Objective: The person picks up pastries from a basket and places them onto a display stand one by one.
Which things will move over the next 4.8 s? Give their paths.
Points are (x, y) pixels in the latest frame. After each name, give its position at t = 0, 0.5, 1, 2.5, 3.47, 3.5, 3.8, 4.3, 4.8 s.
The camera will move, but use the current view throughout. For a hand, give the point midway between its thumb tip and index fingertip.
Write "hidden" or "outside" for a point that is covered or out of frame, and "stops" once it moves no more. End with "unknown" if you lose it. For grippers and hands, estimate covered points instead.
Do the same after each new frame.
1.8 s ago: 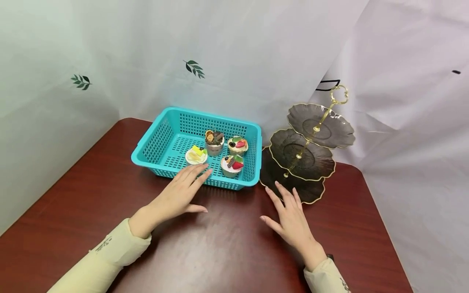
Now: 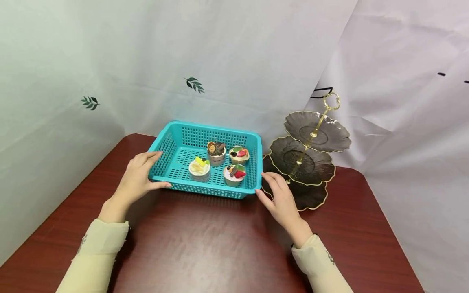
left hand: (160, 171) (150, 168) stops
right hand: (256, 183) (248, 178) (240, 167) (230, 177) (230, 182) (230, 182) (229, 178) (229, 174) (230, 166)

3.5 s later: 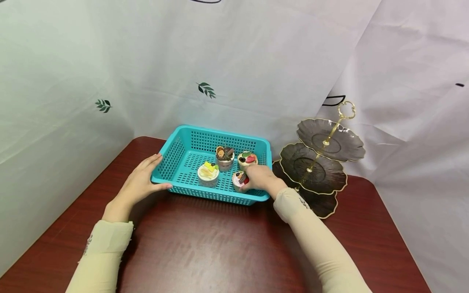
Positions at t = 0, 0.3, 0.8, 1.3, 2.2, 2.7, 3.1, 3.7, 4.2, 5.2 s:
cupcake with white cream, strawberry and chocolate bar: (241, 180) (240, 180) (241, 176) (246, 172) (256, 174) (265, 169) (274, 162) (291, 148) (314, 137) (323, 130)
right hand: (239, 187) (238, 184) (238, 179) (240, 171) (254, 176) (262, 169) (270, 162) (290, 147) (312, 136) (325, 132)

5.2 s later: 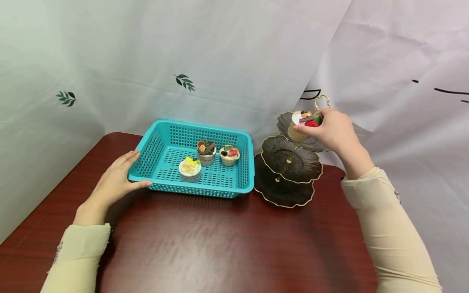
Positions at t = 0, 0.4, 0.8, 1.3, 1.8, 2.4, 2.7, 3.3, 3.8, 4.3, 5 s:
right hand: (305, 126) (306, 129) (304, 128) (304, 129) (303, 128) (304, 129) (310, 129) (314, 123) (318, 124) (310, 126) (278, 141)

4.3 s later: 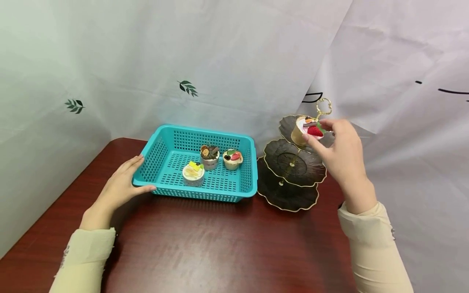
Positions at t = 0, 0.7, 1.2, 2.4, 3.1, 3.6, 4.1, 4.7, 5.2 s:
right hand: (311, 129) (280, 144) (263, 151) (227, 163) (216, 160) (207, 163) (200, 166) (196, 171) (193, 172)

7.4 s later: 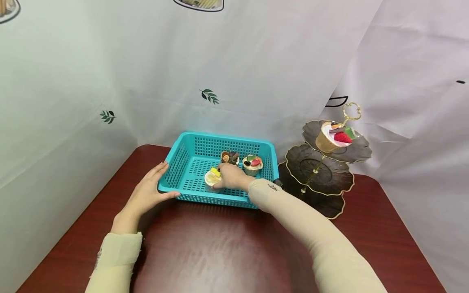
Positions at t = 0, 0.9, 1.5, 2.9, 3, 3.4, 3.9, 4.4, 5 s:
clear dessert cup with cream and yellow fruit topping: (214, 179) (216, 177) (222, 171) (238, 170) (240, 170) (248, 172) (257, 173) (268, 173) (285, 169)
right hand: (209, 180) (211, 176) (219, 171) (234, 167) (236, 167) (245, 166) (254, 168) (266, 167) (285, 165)

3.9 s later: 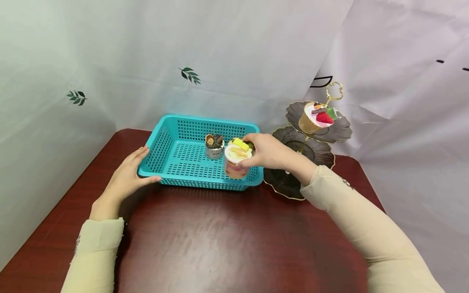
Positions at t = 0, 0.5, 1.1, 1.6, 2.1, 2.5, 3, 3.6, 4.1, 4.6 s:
clear dessert cup with cream and yellow fruit topping: (238, 158) (250, 157) (267, 153) (279, 152) (289, 149) (296, 149) (313, 144) (330, 140) (343, 135) (351, 130)
right hand: (236, 153) (249, 152) (267, 149) (279, 148) (292, 146) (300, 146) (316, 140) (335, 137) (349, 132) (358, 126)

